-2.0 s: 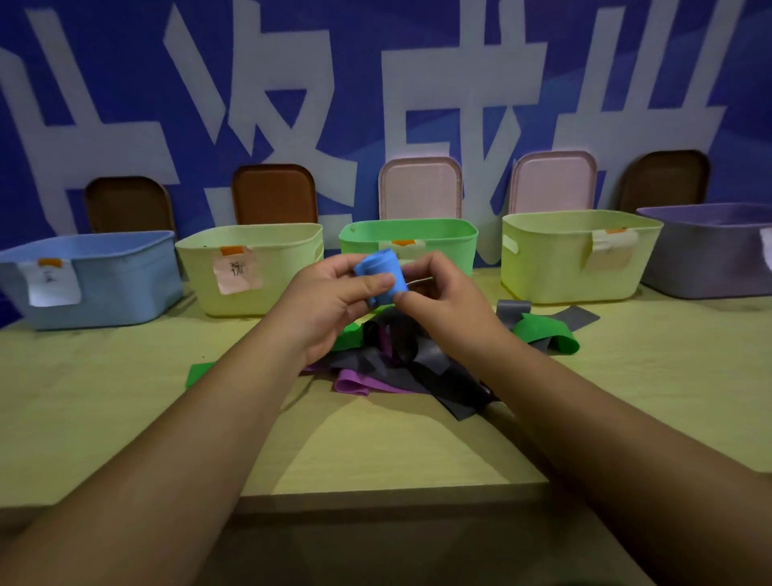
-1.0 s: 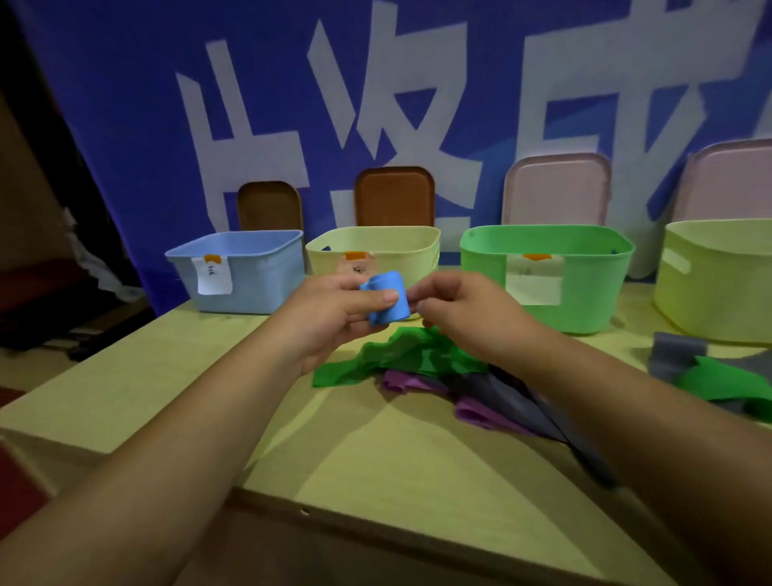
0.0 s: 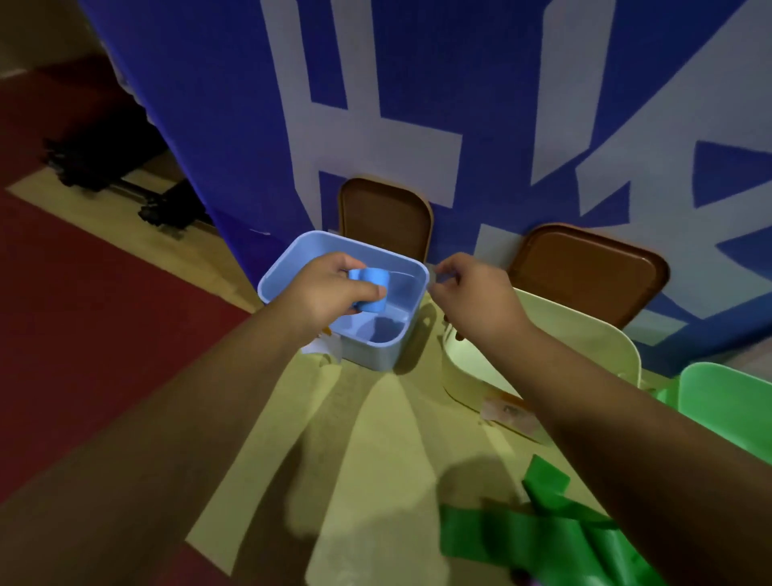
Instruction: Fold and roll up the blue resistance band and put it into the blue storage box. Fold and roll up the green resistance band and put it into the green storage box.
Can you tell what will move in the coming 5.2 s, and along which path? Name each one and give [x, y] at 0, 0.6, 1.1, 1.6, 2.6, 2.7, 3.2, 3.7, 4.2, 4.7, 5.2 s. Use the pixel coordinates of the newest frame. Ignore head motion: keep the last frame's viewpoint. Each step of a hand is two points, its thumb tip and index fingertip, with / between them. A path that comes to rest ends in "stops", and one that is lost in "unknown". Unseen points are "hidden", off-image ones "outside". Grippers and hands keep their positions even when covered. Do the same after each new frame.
rolled blue resistance band: [372, 290] [396, 316] [392, 316] hidden hidden hidden hidden hidden hidden hidden hidden
green resistance band: [531, 540] [531, 540] [531, 540] [531, 540] [607, 551] [603, 552] outside outside outside outside outside
left hand: [382, 291]/[368, 276] [403, 314]/[392, 305] [395, 286]/[385, 295] [542, 416]/[553, 418] [629, 576]/[633, 544] [627, 566]/[630, 544] outside outside outside unknown
right hand: [438, 279]/[437, 274] [423, 280]/[420, 283] [429, 288]/[420, 283] [612, 437]/[594, 425] outside outside outside outside outside outside unknown

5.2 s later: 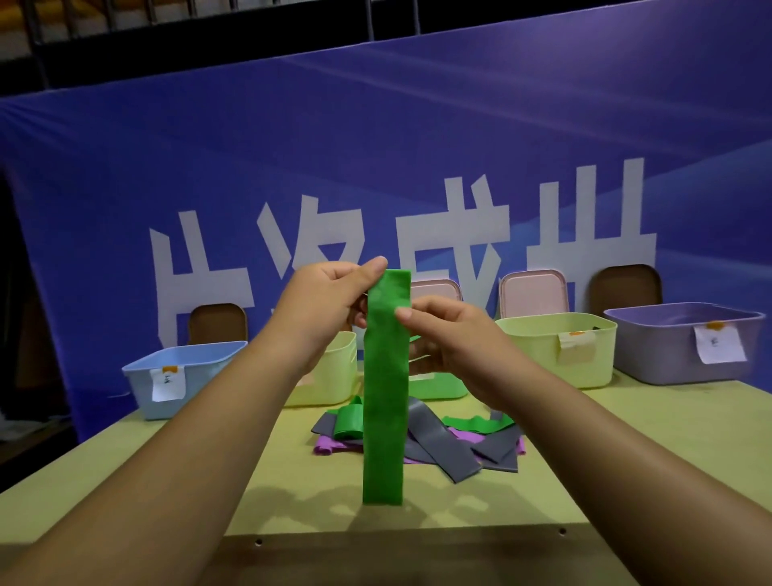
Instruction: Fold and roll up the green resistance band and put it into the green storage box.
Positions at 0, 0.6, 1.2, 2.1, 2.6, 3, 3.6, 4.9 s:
green resistance band: [386, 384] [390, 402] [409, 396] [407, 414] [407, 418] [394, 421] [415, 411] [377, 368]
left hand: [383, 258]/[388, 294] [364, 269]/[383, 299] [399, 350]/[402, 349] [389, 362]/[395, 361] [365, 355]/[369, 359] [384, 359]/[388, 357] [394, 361]/[394, 359] [377, 240]/[378, 244]
right hand: [400, 311]/[391, 320] [399, 299]/[395, 307] [414, 313]/[414, 320] [413, 355]/[412, 357] [417, 363]/[409, 366] [415, 363]/[407, 351] [407, 366]/[404, 351] [374, 295]/[360, 306]

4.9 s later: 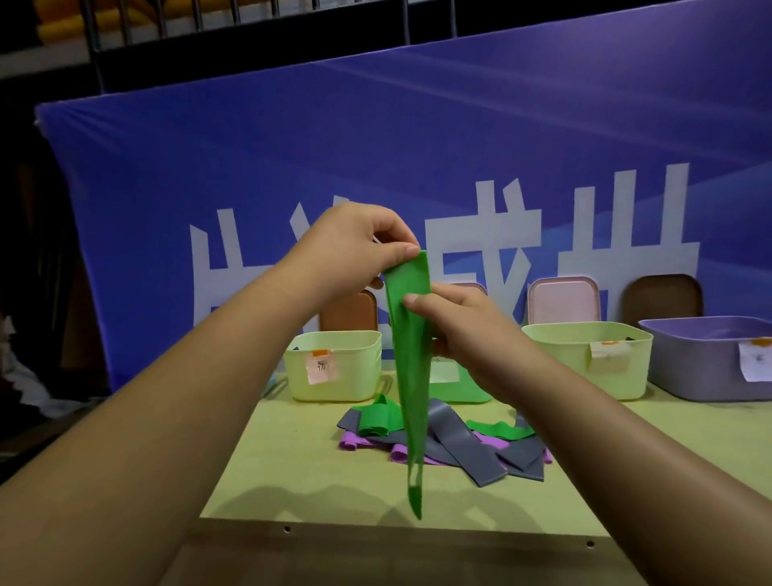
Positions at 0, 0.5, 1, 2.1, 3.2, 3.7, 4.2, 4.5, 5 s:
green resistance band: [413, 369] [418, 384] [417, 383] [437, 461] [434, 449] [444, 447] [441, 448] [438, 451] [436, 451]
green resistance band: [380, 417] [380, 417] [380, 417] [380, 417] [397, 383] [388, 383] [406, 393] stops
left hand: [414, 244]/[415, 247] [414, 256]/[417, 258] [413, 271]/[415, 274] [403, 359]/[409, 366] [396, 356]/[403, 345] [390, 362]/[392, 352] [412, 374]/[415, 365] [412, 380]/[415, 367] [409, 382]/[415, 369]
right hand: [409, 297]/[395, 308] [407, 304]/[393, 315] [410, 315]/[396, 320] [419, 374]/[412, 378] [424, 372]/[412, 367] [439, 361]/[428, 360] [439, 364]/[425, 360] [438, 364]/[425, 362] [432, 369]/[420, 368]

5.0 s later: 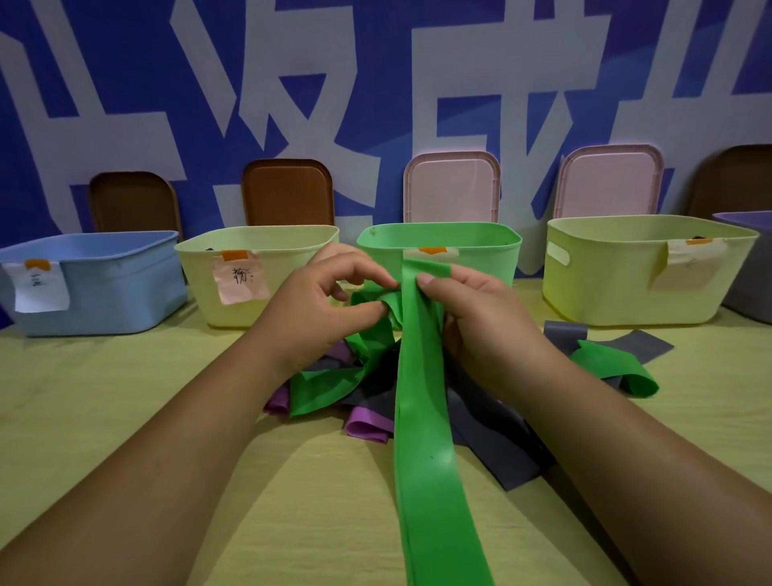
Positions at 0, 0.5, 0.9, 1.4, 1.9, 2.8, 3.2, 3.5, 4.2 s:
green resistance band: [426, 423] [430, 417] [427, 427] [440, 426] [451, 421] [448, 422] [448, 417] [463, 407] outside
green resistance band: [374, 320] [358, 313] [362, 342] [377, 315] [371, 307] [365, 311] [358, 306] [376, 313] [326, 160]
left hand: [380, 305]/[392, 283] [367, 285]/[363, 283] [387, 304]/[384, 296] [371, 263]/[371, 277] [360, 258]/[363, 260] [350, 243]/[356, 241] [342, 240]/[344, 238] [358, 245]/[360, 264] outside/[224, 158]
right hand: [423, 282]/[401, 281] [425, 276]/[405, 270] [415, 287]/[397, 290] [425, 282]/[403, 274] [422, 278]/[401, 267] [401, 291]/[376, 277] [413, 280]/[389, 261] [443, 264]/[422, 256] outside

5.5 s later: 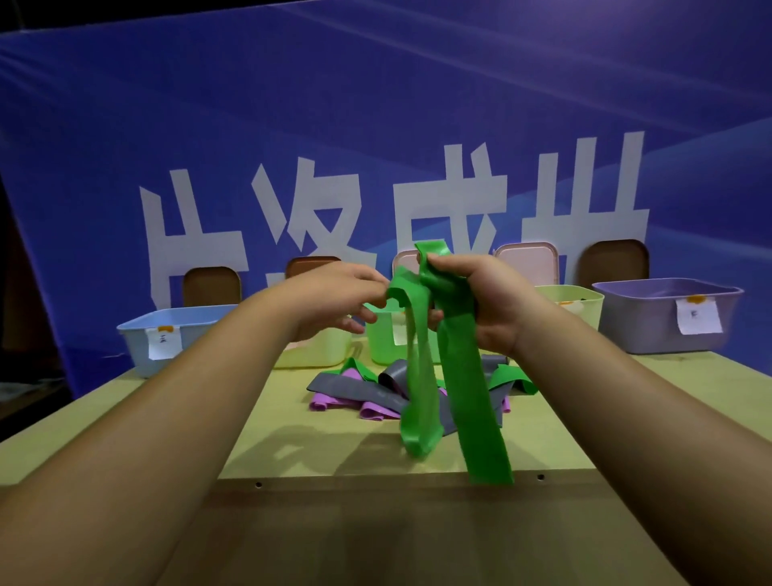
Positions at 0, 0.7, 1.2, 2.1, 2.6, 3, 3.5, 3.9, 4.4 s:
green resistance band: [463, 362] [466, 362] [444, 367] [413, 365] [415, 372] [413, 372] [408, 369] [395, 342] [384, 343]
green resistance band: [419, 362] [411, 359] [380, 345] [403, 357] [403, 366] [404, 367] [401, 365] [390, 342] [380, 343]
left hand: [390, 290]/[394, 295] [386, 258]/[390, 262] [383, 226]/[387, 230] [404, 237]/[406, 242] [405, 252]/[409, 257] [405, 255]/[408, 261] [394, 257]/[406, 254] [379, 227]/[393, 222] [367, 229]/[382, 223]
right hand: [423, 264]/[410, 272] [431, 264]/[417, 267] [434, 275]/[421, 275] [404, 263]/[407, 274] [405, 270]/[406, 286] [404, 271]/[406, 288] [400, 269]/[415, 291] [392, 286]/[381, 288] [378, 308]/[365, 312]

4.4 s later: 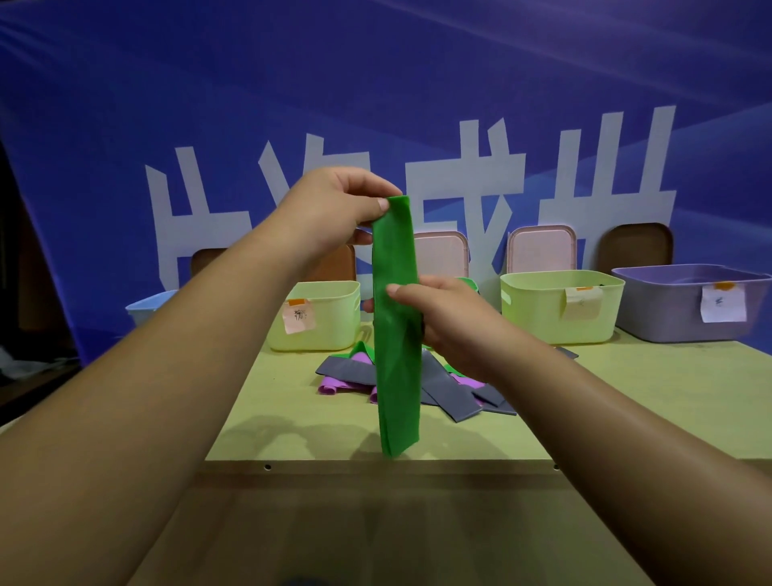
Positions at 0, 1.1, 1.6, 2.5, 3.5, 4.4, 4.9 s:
green resistance band: [397, 326] [405, 380] [408, 399] [409, 407] stops
green resistance band: [393, 326] [401, 381] [405, 398] [407, 407] stops
green resistance band: [359, 350] [359, 350] [359, 350] [359, 350] [382, 354] [385, 317] [394, 312]
left hand: [381, 206]/[397, 199] [385, 268]/[399, 262] [389, 299]/[400, 293] [394, 317]/[397, 315] [379, 352]/[394, 340] [381, 302]/[387, 310] [380, 296]/[391, 299]
right hand: [392, 290]/[378, 294] [380, 352]/[368, 362] [406, 305]/[400, 311] [410, 317]/[408, 318] [418, 313]/[414, 320] [414, 316]/[410, 323] [412, 314]/[407, 324]

